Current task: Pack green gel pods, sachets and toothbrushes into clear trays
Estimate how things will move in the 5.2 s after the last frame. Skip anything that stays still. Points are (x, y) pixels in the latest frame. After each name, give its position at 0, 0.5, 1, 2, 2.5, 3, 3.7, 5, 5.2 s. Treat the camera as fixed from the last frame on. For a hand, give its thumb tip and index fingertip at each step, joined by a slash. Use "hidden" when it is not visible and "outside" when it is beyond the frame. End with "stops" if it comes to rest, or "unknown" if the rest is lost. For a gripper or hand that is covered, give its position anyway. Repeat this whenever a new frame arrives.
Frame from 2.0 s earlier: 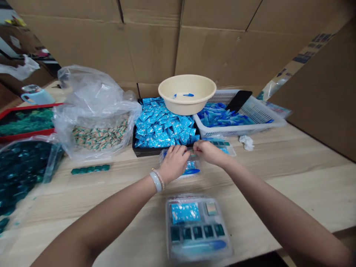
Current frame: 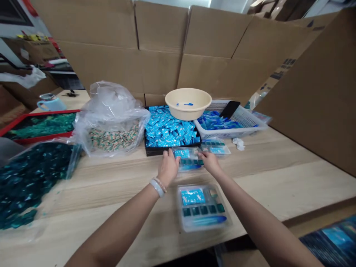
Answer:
clear insert with five green pods: (189, 162) (193, 162) (191, 150) (215, 146) (207, 213) (255, 199) (259, 183) stops
clear tray with sachets and toothbrush: (188, 160) (191, 158) (190, 149) (214, 145) (204, 208) (251, 194) (258, 181) stops
stack of packed clear trays: (201, 207) (201, 207) (201, 207) (201, 207) (201, 207) (247, 199) (252, 184) stops
small beige and green sachet: hidden hidden (178, 167) (178, 167) (178, 167) (178, 167) (180, 165) (184, 161) (185, 159)
left hand: (178, 156)/(172, 150) (182, 156)/(177, 149) (179, 143)/(175, 140) (181, 161)/(182, 162) (182, 183)/(174, 171) (243, 201)/(226, 181) (168, 161)/(167, 162) (178, 167)/(177, 168) (178, 167)/(178, 168)
right hand: (198, 153)/(198, 156) (203, 148)/(202, 152) (202, 140)/(202, 142) (224, 144)/(221, 146) (213, 191)/(212, 191) (260, 181)/(254, 181) (184, 165)/(185, 168) (185, 161)/(188, 162) (186, 160)/(188, 161)

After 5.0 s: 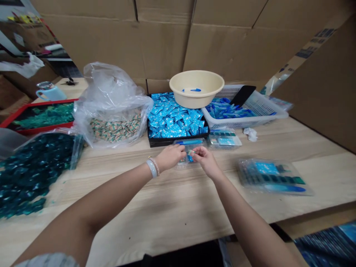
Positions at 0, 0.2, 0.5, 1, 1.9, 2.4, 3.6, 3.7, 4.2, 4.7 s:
small beige and green sachet: (191, 153) (192, 151) (190, 155) (181, 160) (145, 185) hidden hidden hidden hidden hidden
clear plastic insert: hidden hidden hidden hidden hidden hidden (102, 198) (114, 196) hidden hidden
left hand: (183, 159)/(183, 160) (184, 159)/(183, 160) (183, 165)/(183, 166) (178, 166)/(180, 164) (59, 156)/(90, 155) outside outside outside outside outside
right hand: (192, 153)/(195, 154) (193, 152)/(195, 153) (190, 154)/(191, 155) (184, 160)/(183, 161) (73, 169)/(64, 156) outside (92, 198)/(109, 180) (107, 191)/(121, 174) outside outside

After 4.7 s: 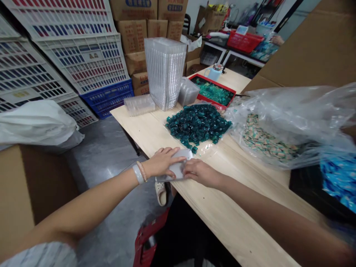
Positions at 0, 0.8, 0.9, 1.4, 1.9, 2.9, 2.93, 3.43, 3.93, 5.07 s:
stack of clear plastic inserts: (175, 165) (181, 161) (179, 162) (174, 156) (178, 159) (182, 156) (183, 156) (179, 162) stops
clear plastic insert: hidden (247, 179) (242, 180) (237, 167) stops
clear plastic insert: hidden hidden hidden (189, 160) (240, 202) (257, 192) (257, 192) (257, 192) (257, 192) hidden
clear plastic insert: hidden hidden hidden hidden hidden (186, 157) (186, 157) (187, 154) (186, 153) (202, 206)
left hand: (174, 178)/(186, 159) (179, 177)/(179, 165) (177, 175)/(177, 165) (176, 174)/(176, 173) (180, 179)/(178, 171) (187, 168)/(186, 170) (188, 169)/(187, 170) (190, 167)/(187, 166) (189, 165)/(187, 165) (226, 246)/(227, 233)
right hand: (185, 175)/(185, 177) (255, 200)/(253, 204) (252, 197)/(249, 198) (184, 172)/(184, 172) (239, 231)/(231, 227) (196, 169)/(196, 164) (196, 167)/(197, 162) (199, 164)/(198, 163) (199, 163)/(197, 161) outside

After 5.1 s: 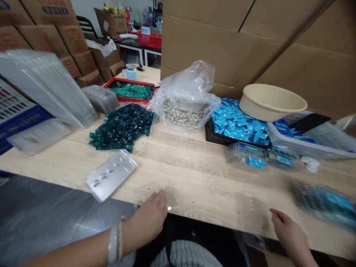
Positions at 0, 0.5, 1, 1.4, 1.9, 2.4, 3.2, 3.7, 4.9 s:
stack of clear plastic inserts: (111, 175) (111, 175) (105, 170) (98, 172) (97, 173) (91, 175) (87, 175) stops
clear plastic insert: (157, 197) (164, 185) (174, 191) (174, 191) (174, 191) (174, 191) (174, 191) hidden hidden
clear plastic insert: (255, 214) (224, 189) hidden hidden hidden hidden hidden hidden hidden
clear plastic insert: hidden hidden hidden (109, 169) (109, 171) (103, 170) (226, 207) hidden hidden
left hand: (163, 220)/(166, 208) (172, 174)/(170, 175) (117, 183)/(121, 176) (108, 183)/(111, 186) (107, 182)/(111, 185) (99, 186)/(100, 177) (176, 200)/(178, 175) (133, 128)/(130, 124) (139, 113)/(139, 115)
right hand: (269, 210)/(266, 207) (227, 175)/(229, 168) (155, 210)/(150, 194) (113, 181)/(114, 181) (116, 176)/(118, 180) unknown

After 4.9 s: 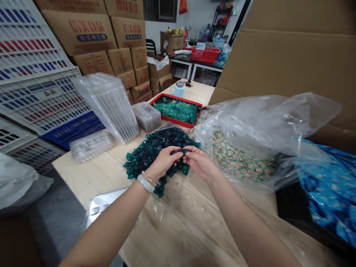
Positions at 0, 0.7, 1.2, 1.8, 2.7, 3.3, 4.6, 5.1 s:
green gel pod: (183, 151) (198, 167) (213, 172) (200, 175) (202, 170) (203, 190) (207, 173) (204, 176)
left hand: (185, 154)/(185, 153) (194, 169)/(196, 171) (200, 189)/(198, 192) (200, 196)/(201, 197) (200, 168)/(202, 172) (204, 187)/(203, 191) (195, 169)/(197, 174) (195, 176)/(198, 179)
right hand: (186, 153)/(186, 150) (201, 170)/(199, 162) (212, 174)/(212, 174) (198, 174)/(204, 176) (200, 173)/(199, 169) (201, 193)/(198, 185) (208, 176)/(206, 173) (205, 179)/(204, 178)

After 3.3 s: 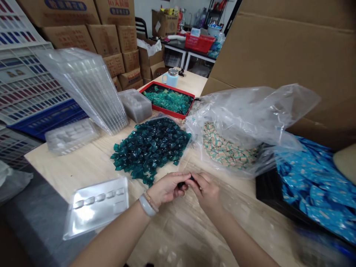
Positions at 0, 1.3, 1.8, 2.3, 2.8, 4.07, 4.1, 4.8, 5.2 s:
green gel pod: (192, 179) (196, 162) (193, 165) (191, 163) (187, 164) stops
green gel pod: hidden hidden hidden hidden hidden (157, 174) (157, 175) (185, 200) (197, 194)
left hand: (193, 176)/(191, 180) (185, 159)/(186, 164) (185, 166)/(188, 169) (186, 166)/(188, 168) (193, 158)/(192, 162) (154, 177)/(159, 172) (155, 177)/(160, 173) (191, 206)/(187, 207) (197, 188)/(196, 197)
right hand: (190, 181)/(187, 174) (197, 166)/(195, 163) (194, 168)/(194, 168) (191, 166)/(189, 165) (207, 180)/(200, 171) (158, 177)/(159, 176) (159, 178)/(160, 176) (189, 201)/(189, 196) (195, 198)/(194, 190)

